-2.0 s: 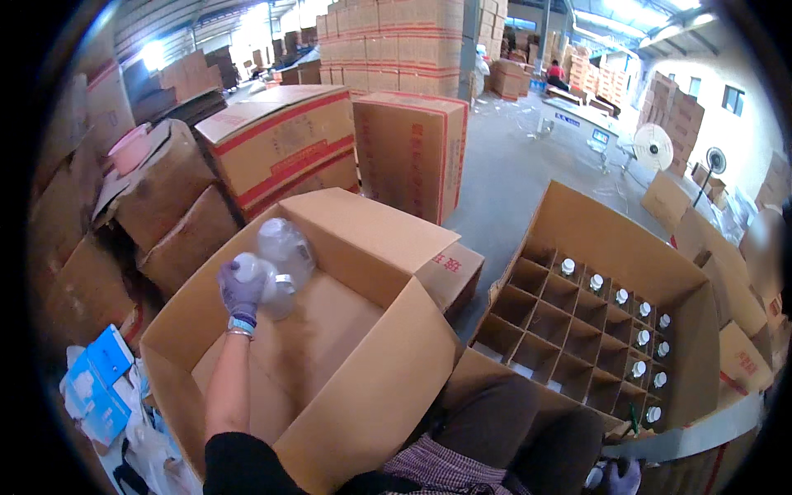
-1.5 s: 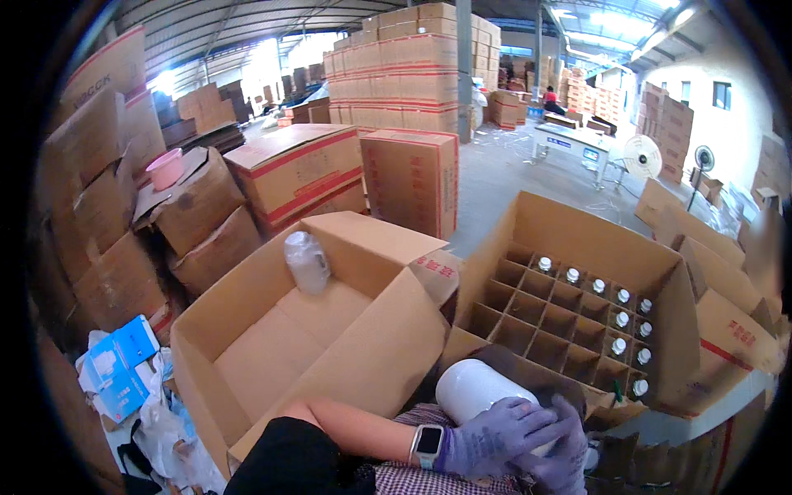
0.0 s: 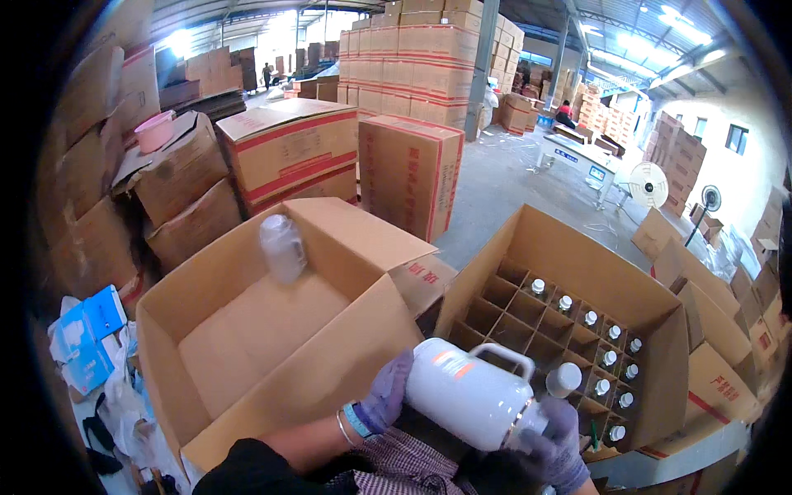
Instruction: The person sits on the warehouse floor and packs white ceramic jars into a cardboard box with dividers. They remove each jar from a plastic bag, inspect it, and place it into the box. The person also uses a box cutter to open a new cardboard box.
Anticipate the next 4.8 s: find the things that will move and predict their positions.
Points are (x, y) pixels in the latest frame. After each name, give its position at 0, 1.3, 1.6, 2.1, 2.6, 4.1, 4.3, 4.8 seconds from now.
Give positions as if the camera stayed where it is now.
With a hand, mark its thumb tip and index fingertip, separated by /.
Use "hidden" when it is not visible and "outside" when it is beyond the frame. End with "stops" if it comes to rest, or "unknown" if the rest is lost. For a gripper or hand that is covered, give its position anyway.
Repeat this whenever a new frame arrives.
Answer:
white thermos jug with handle: (473, 396) (604, 476) (612, 482) (569, 458) (489, 462) (429, 446) (424, 451) (461, 411)
silver glass liner with white stopper: (600, 389) (596, 391) (616, 384) (525, 446) (431, 459) (468, 460) (460, 465) (508, 435)
left hand: (412, 358)/(422, 365) (591, 396)/(591, 376) (612, 389)/(618, 366) (518, 461)/(554, 380) (428, 466)/(433, 438) (411, 442)/(427, 404) (402, 437)/(419, 404) (385, 388)/(417, 391)
right hand: (505, 448)/(554, 389) outside outside (633, 469)/(628, 451) (552, 445)/(546, 437) (445, 483)/(517, 435) (436, 487)/(499, 447) (483, 436)/(529, 402)

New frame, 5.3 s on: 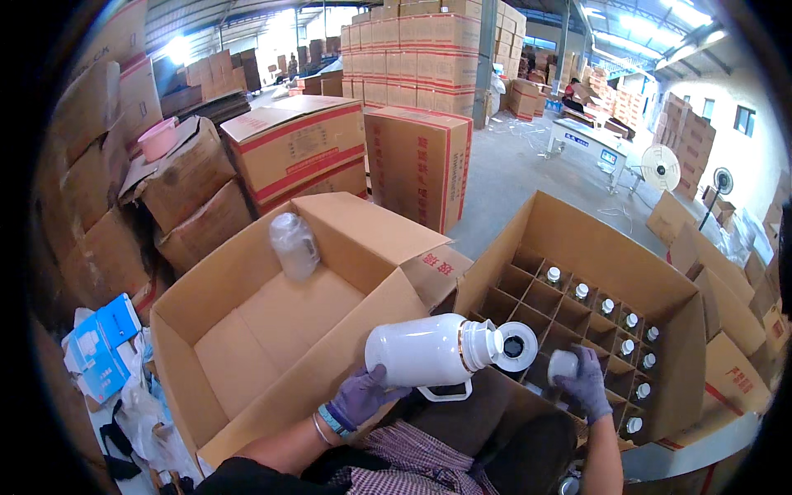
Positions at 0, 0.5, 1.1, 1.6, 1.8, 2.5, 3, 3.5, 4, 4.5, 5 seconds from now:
white thermos jug with handle: (427, 351) (512, 444) (535, 408) (511, 454) (508, 451) (516, 435) (516, 435) (516, 435) (521, 425) stops
white thermos cup cap: (563, 366) (566, 409) (565, 470) hidden hidden hidden (534, 459) hidden hidden hidden hidden
white thermos base with black screw: (514, 346) (514, 346) (514, 346) (514, 346) (514, 346) (572, 346) (577, 348) (577, 346) (542, 395) (534, 395) (539, 399)
silver glass liner with white stopper: (490, 343) (514, 454) (513, 454) (512, 454) (527, 429) hidden hidden hidden hidden hidden hidden
left hand: (381, 364)/(400, 356) (455, 475)/(471, 472) (487, 421)/(486, 403) (485, 462)/(489, 450) (510, 439)/(512, 425) (569, 337)/(582, 335) (575, 356)/(581, 338) (590, 381)/(576, 347) (536, 396)/(543, 388) (522, 391)/(521, 394) (524, 380)/(536, 392)
right hand: (555, 380)/(566, 349) (529, 424)/(513, 407) (543, 456)/(541, 432) (554, 465)/(583, 440) (548, 436)/(551, 425) (567, 380)/(590, 351) (571, 371)/(600, 341) (586, 354)/(594, 334) (556, 409)/(554, 390) (547, 408)/(536, 400) (571, 413)/(553, 400)

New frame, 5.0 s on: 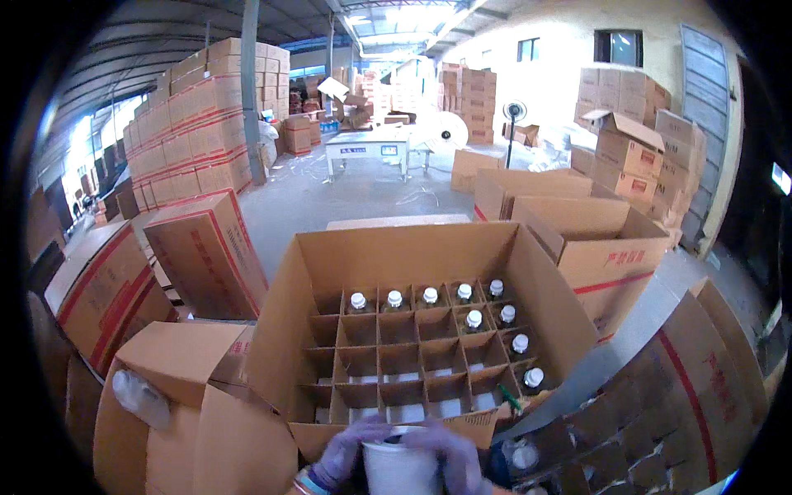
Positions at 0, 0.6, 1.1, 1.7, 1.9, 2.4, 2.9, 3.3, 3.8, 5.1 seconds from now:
white thermos jug with handle: (401, 468) outside outside outside outside outside outside (421, 472) (407, 459) (398, 490)
white thermos base with black screw: (396, 436) (432, 493) (445, 483) (459, 471) outside outside (448, 482) (413, 437) hidden hidden
clear plastic bag: (140, 397) (140, 397) (140, 397) (140, 397) (140, 397) (140, 397) (140, 397) (140, 397) (135, 397) (373, 334)
left hand: (364, 431)/(391, 429) (438, 483)/(457, 463) outside/(405, 472) outside/(424, 473) outside/(409, 488) outside/(409, 483) outside/(402, 486) outside/(329, 459) (140, 390)/(129, 379) (266, 335)/(250, 255)
right hand: (439, 429)/(412, 426) outside outside (421, 471)/(419, 451) outside outside (466, 471)/(464, 458) (456, 421)/(445, 417) (439, 436)/(433, 424) (410, 339)/(391, 315)

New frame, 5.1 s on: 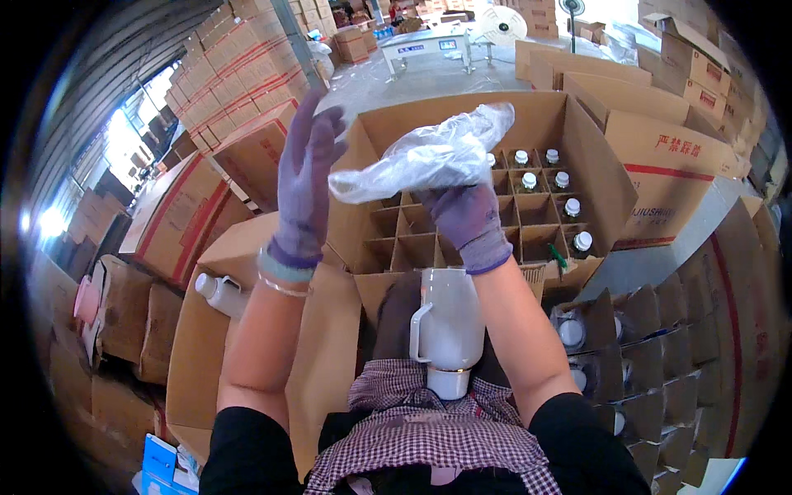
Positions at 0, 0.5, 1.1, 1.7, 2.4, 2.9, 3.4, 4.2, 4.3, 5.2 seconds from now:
white thermos jug with handle: (449, 324) (449, 324) (449, 324) (487, 286) outside hidden hidden hidden hidden hidden
white thermos jug with handle: (223, 295) (223, 295) (223, 295) (223, 295) (223, 295) (223, 295) (238, 298) (207, 286) (241, 226) (395, 317)
white thermos cup cap: (448, 382) (448, 382) (448, 382) (513, 329) outside hidden hidden hidden hidden hidden
clear plastic bag: (427, 156) (427, 197) (443, 266) (489, 255) outside hidden hidden hidden hidden hidden
white thermos cup cap: (204, 285) (204, 285) (204, 285) (204, 285) (204, 285) (204, 285) (216, 286) (181, 253) (197, 258) (459, 315)
left hand: (336, 131)/(323, 95) (419, 206)/(424, 190) (428, 315)/(421, 295) (473, 287)/(477, 278) (494, 318)/(510, 309) (350, 274)/(350, 255) (212, 293)/(193, 287) (193, 262)/(170, 256) (251, 247)/(220, 214) (339, 272)/(356, 276)
right hand: (458, 159)/(442, 141) (428, 199)/(435, 183) (495, 309)/(495, 305) (490, 352)/(536, 314) outside (552, 406)/(568, 388) (608, 382)/(617, 376) (547, 293)/(550, 264) (492, 301)/(504, 238) (484, 335)/(461, 304)

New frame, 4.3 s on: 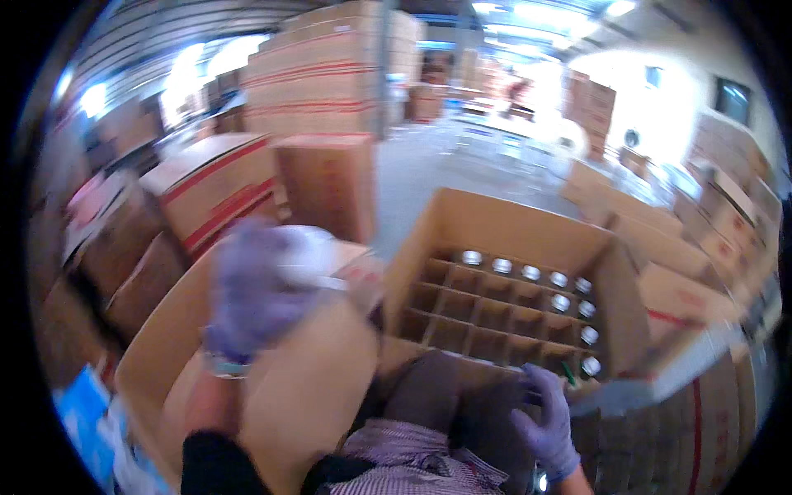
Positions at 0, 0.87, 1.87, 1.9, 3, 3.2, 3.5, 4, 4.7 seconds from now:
white thermos jug with handle: (295, 262) (417, 395) (458, 365) (461, 370) (602, 436) (607, 436) (557, 412) (455, 418) (498, 409)
silver glass liner with white stopper: (590, 366) (590, 366) (590, 366) (590, 366) (591, 352) (616, 329) (539, 382) (393, 429) (516, 415)
white thermos cup cap: (223, 259) (476, 421) (530, 324) stops
left hand: (307, 297)/(291, 251) (362, 341)/(371, 347) (398, 343)/(401, 335) (399, 343)/(405, 335) (579, 359)/(581, 340) (575, 341)/(588, 311) (510, 412)/(531, 331) (396, 437)/(392, 404) unknown
right hand: (506, 417)/(530, 369) (488, 440)/(486, 415) (510, 392)/(513, 370) (517, 392)/(513, 379) (607, 478)/(635, 468) (631, 470)/(642, 461) (619, 417)/(618, 398) (512, 384)/(501, 383) (471, 448)/(509, 376)

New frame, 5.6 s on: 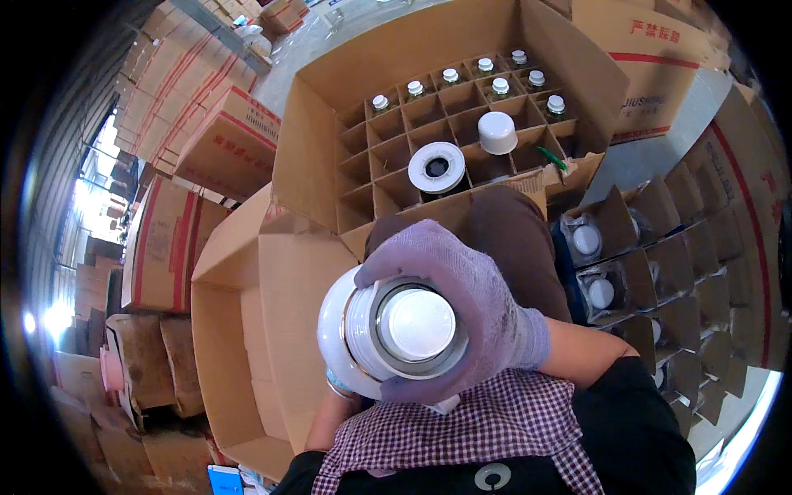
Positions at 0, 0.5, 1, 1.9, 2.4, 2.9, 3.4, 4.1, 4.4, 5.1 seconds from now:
white thermos jug with handle: (384, 332) (383, 302) (351, 255) (342, 233) (438, 256) (443, 255) (443, 255) (443, 255) (443, 255) (449, 267)
silver glass liner with white stopper: (417, 324) (411, 279) (373, 219) (383, 219) (393, 219) hidden hidden hidden hidden hidden
white thermos cup cap: (497, 132) (497, 132) (495, 142) (447, 229) (458, 314) (462, 316) (462, 316) (462, 316) (462, 316) hidden
white thermos base with black screw: (436, 167) (436, 167) (436, 167) (436, 167) (434, 169) (374, 139) (384, 167) (395, 149) (404, 172) (434, 221)
right hand: (393, 399)/(365, 283) (400, 338)/(361, 261) (484, 148)/(477, 122) (450, 246)/(442, 214) (445, 190)/(433, 157) (385, 148)/(377, 94) (399, 164)/(398, 124) (396, 154)/(398, 118) (447, 145)/(439, 138) (447, 199)/(432, 213)

